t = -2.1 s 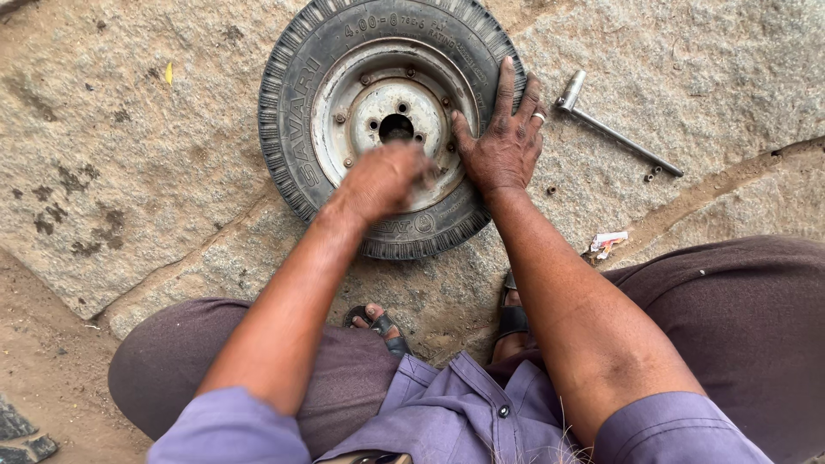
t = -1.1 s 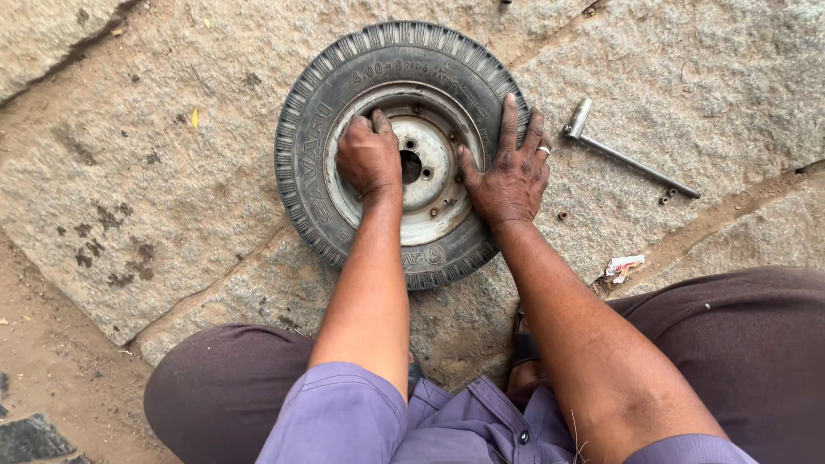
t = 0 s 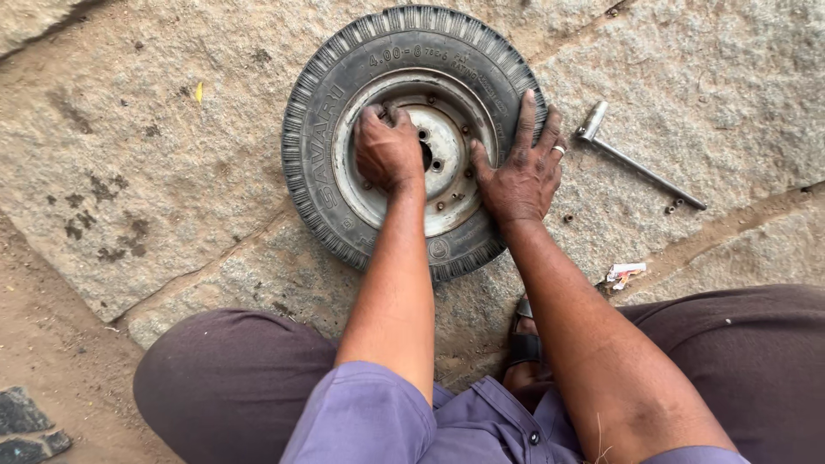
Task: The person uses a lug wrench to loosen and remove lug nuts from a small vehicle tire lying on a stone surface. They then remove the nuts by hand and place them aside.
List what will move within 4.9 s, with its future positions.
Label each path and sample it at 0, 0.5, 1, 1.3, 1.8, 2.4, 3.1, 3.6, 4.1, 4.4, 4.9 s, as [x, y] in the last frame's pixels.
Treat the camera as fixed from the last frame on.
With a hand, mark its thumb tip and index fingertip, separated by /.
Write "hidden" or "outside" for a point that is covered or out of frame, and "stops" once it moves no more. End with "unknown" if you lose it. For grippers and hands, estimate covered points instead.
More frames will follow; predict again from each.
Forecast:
left hand: [397, 105]/[383, 117] [396, 99]/[380, 108] [401, 101]/[394, 118] [401, 174]/[385, 160] [406, 206]/[394, 197] [409, 207]/[389, 193] [417, 203]/[400, 204] [490, 267]/[476, 258] [380, 191]/[380, 183] [366, 148]/[377, 136] [368, 152]/[382, 142]

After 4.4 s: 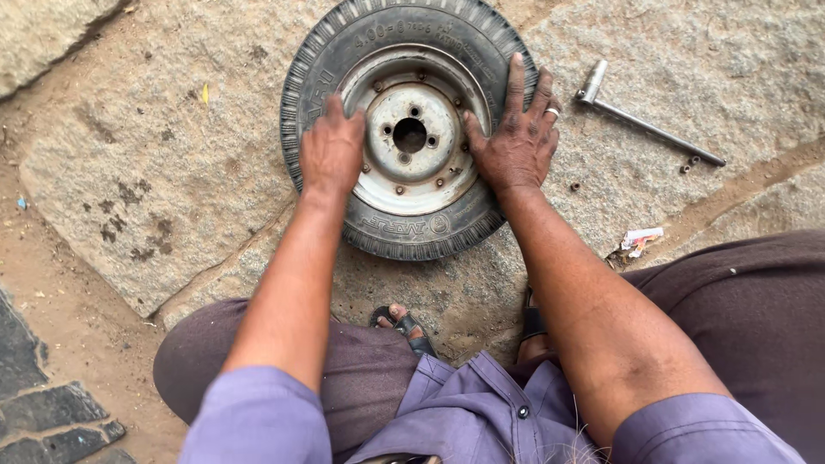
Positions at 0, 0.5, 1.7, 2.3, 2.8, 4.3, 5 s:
cross-shaped metal lug wrench: hidden hidden hidden outside outside [409, 62] [425, 29]
left hand: [345, 132]/[355, 120] [346, 135]/[359, 124] [363, 142]/[363, 121] [330, 133]/[310, 142] [341, 123]/[319, 135] [294, 159]/[283, 148] [398, 85]/[396, 67]
right hand: [465, 119]/[520, 56] [463, 117]/[515, 57] [470, 118]/[514, 48] [425, 129]/[423, 107] outside [404, 111]/[415, 98] [432, 62]/[432, 46]

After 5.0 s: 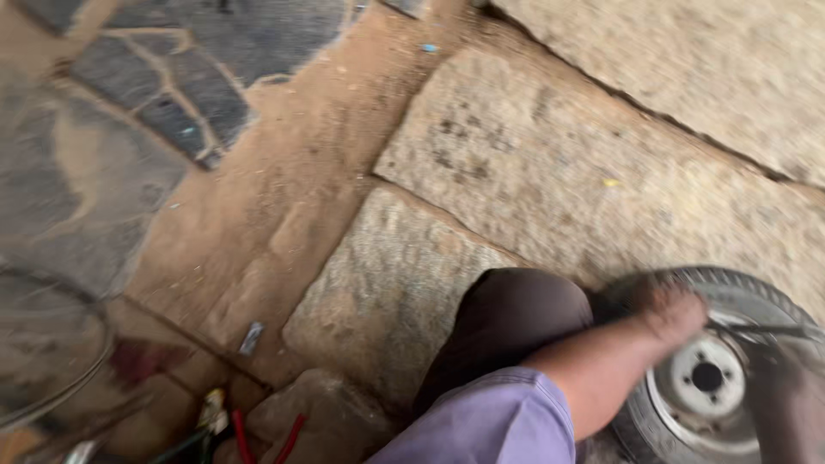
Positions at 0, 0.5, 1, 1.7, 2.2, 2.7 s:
cross-shaped metal lug wrench: [741, 329] [724, 327] [691, 334] [703, 335] [686, 323] [708, 339]
left hand: [690, 316]/[691, 304] [676, 337]/[676, 318] [657, 323]/[716, 280] [688, 289]/[699, 246] [765, 366]/[790, 372] outside/[823, 362]
right hand: [717, 339]/[722, 332] [728, 327]/[727, 318] [682, 332]/[696, 327] [691, 319]/[675, 301] [773, 334]/[771, 339] [692, 344]/[711, 341]

